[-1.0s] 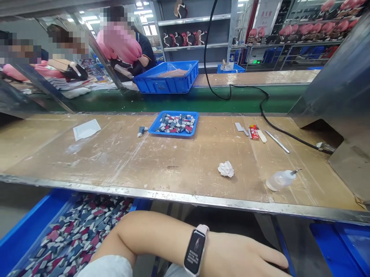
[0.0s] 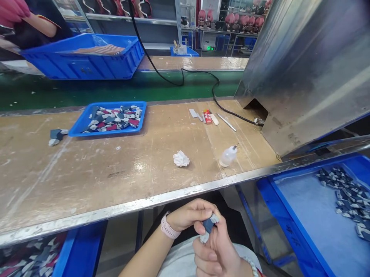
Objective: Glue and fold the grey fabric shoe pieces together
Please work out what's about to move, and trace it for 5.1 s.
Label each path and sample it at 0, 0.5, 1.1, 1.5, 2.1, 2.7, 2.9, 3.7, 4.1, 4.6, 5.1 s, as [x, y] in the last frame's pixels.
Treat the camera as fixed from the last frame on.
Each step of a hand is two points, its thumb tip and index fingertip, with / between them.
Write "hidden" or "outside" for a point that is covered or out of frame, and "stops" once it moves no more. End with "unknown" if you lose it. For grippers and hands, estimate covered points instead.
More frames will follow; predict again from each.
grey and maroon shoe piece: [208, 226] [211, 218] [213, 219] [215, 220] [214, 229] [211, 235] [208, 237] [213, 226] [206, 223] [207, 229] [208, 230]
left hand: [214, 213]/[216, 224] [204, 208]/[212, 212] [205, 212]/[213, 210] [205, 225]/[208, 216] [203, 217]/[207, 219] [200, 230]/[206, 227] [197, 235]/[204, 232] [202, 236]/[206, 218] [204, 232]/[204, 222] [201, 235]/[204, 232] [206, 237]/[202, 239]
right hand: [218, 208]/[202, 237] [207, 226]/[205, 247] [210, 227]/[213, 254] [215, 229]/[211, 220] [214, 243]/[209, 222] [212, 248]/[206, 226] [208, 253]/[204, 229] [213, 240]/[206, 221] [202, 260]/[206, 214] [198, 245]/[207, 208] [198, 250]/[209, 208]

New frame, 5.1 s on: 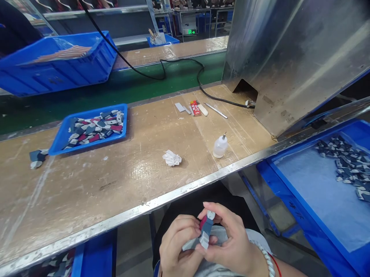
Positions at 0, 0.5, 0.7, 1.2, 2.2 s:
grey and maroon shoe piece: [206, 228] [206, 232] [206, 234] [208, 238] [205, 239]
left hand: [206, 234]/[201, 237] [209, 241]/[200, 246] [208, 244]/[200, 244] [206, 241]/[202, 250] [204, 250]/[203, 233]
right hand: [198, 249]/[204, 207] [199, 251]/[201, 207] [200, 251]/[202, 208] [203, 248]/[202, 216] [210, 247]/[202, 232]

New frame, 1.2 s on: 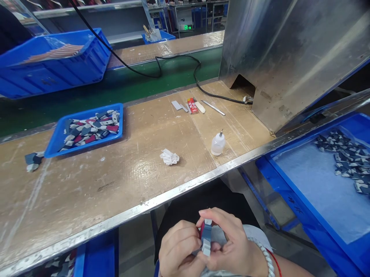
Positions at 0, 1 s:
left hand: [205, 238]/[201, 248] [202, 248]/[202, 231]
right hand: [202, 246]/[200, 215] [208, 245]/[200, 230]

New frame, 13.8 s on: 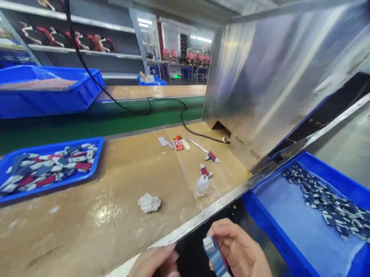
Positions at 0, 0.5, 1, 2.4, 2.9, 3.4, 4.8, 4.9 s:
grey and maroon shoe piece: [216, 258] [189, 264] [159, 270] [143, 245] [144, 247] [143, 246] [138, 238] [139, 238]
clear plastic glue bottle: [202, 185] [202, 185] [202, 185] [205, 202] [184, 228] [179, 227] stops

